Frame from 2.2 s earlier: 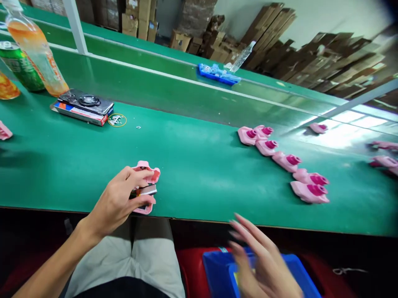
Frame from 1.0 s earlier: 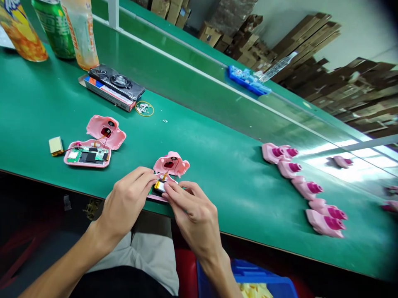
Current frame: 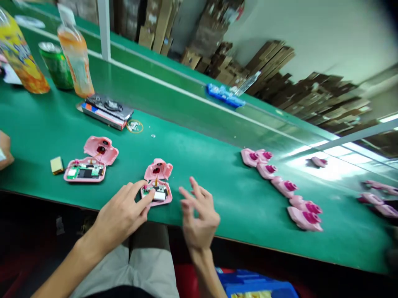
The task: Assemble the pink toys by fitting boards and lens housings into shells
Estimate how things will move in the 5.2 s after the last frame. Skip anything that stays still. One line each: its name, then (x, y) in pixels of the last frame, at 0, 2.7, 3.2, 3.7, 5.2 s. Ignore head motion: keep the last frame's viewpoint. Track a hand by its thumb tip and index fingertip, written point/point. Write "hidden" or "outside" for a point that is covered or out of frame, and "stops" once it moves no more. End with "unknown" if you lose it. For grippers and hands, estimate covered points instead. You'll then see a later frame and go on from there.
pink toy camera shell: (157, 182) (206, 221) hidden hidden hidden
pink toy camera shell: (92, 161) (92, 161) (128, 171) (159, 180) (161, 204)
small silver battery: (57, 166) hidden hidden hidden (137, 174)
left hand: (145, 200)/(156, 189) (187, 212)/(178, 195) unknown
right hand: (182, 183)/(177, 175) (218, 238)/(220, 227) unknown

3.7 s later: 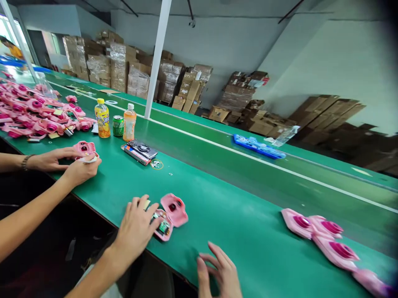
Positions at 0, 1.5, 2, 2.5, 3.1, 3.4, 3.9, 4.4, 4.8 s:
pink toy camera shell: (168, 217) (159, 223) (159, 223) (165, 215) (158, 218) (159, 218) (161, 218) (168, 234) (161, 217)
small silver battery: hidden (148, 201) (152, 198) (163, 225) (157, 222) (154, 226) (158, 228) (166, 242) (154, 222)
yellow adhesive backing paper: hidden (153, 201) outside hidden hidden hidden hidden hidden hidden
left hand: (155, 211)/(155, 203) (156, 205)/(162, 207) (155, 202)/(156, 191) (157, 231)/(169, 224) (154, 215)/(156, 221) (155, 215)/(155, 221) (150, 235)/(164, 226) (151, 239)/(165, 233) (138, 206)/(145, 192)

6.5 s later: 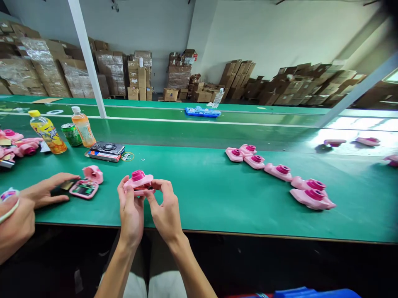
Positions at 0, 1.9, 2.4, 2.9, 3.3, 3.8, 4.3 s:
pink toy camera shell: (87, 183) (133, 189) (110, 199) (110, 199) (110, 199) (110, 199) (119, 195)
small silver battery: (66, 186) (115, 191) (124, 190) (118, 198) (117, 192) (122, 190) (133, 204)
left hand: (130, 182)/(130, 177) (121, 186)/(120, 187) (127, 188)/(130, 182) (130, 193)/(130, 182) (130, 193)/(134, 182) (130, 190)/(133, 183) (142, 208)/(148, 194)

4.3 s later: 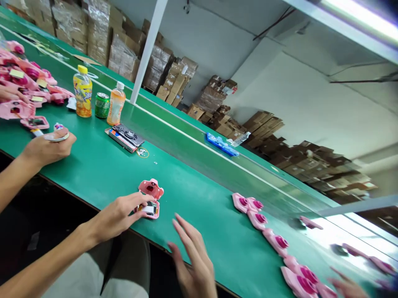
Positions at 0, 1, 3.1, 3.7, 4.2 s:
pink toy camera shell: (149, 199) (147, 196) (145, 197) (142, 194) (134, 188)
small silver battery: (149, 209) (147, 208) (144, 197) hidden hidden
left hand: (148, 213)/(160, 203) (142, 200)/(147, 203) (129, 176)/(141, 172) (131, 183)/(134, 167) (122, 176)/(128, 161)
right hand: (173, 237)/(171, 218) (155, 214)/(141, 205) (142, 176)/(141, 170) (143, 164)/(156, 180) (142, 170)/(147, 174)

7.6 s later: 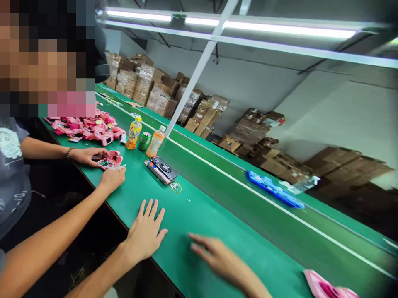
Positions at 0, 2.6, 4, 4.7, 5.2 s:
pink toy camera shell: (111, 161) (111, 161) (205, 258) (189, 270) (189, 270)
small silver battery: hidden (131, 180) (171, 245) (177, 246) (178, 245)
left hand: (168, 231)/(164, 210) (157, 216)/(160, 206) (163, 245)/(171, 237) (178, 249)/(178, 235) (178, 246)/(181, 238)
right hand: (190, 244)/(187, 236) (202, 201)/(198, 201) (169, 243)/(168, 239) (183, 246)/(178, 245) (180, 241)/(176, 244)

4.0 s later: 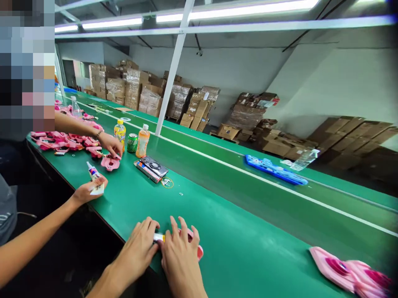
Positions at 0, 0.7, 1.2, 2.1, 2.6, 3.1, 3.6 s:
pink toy camera shell: (188, 244) (170, 259) (170, 259) (170, 259) (170, 259) (174, 251) (172, 247)
small silver battery: (159, 238) (159, 237) (160, 235) (159, 228) (159, 232) (169, 255) (166, 258)
left hand: (153, 239)/(160, 231) (163, 240)/(166, 227) (162, 237)/(169, 230) (160, 232)/(167, 232) (162, 233)/(161, 228) (164, 261)/(172, 244) (168, 263)/(175, 253)

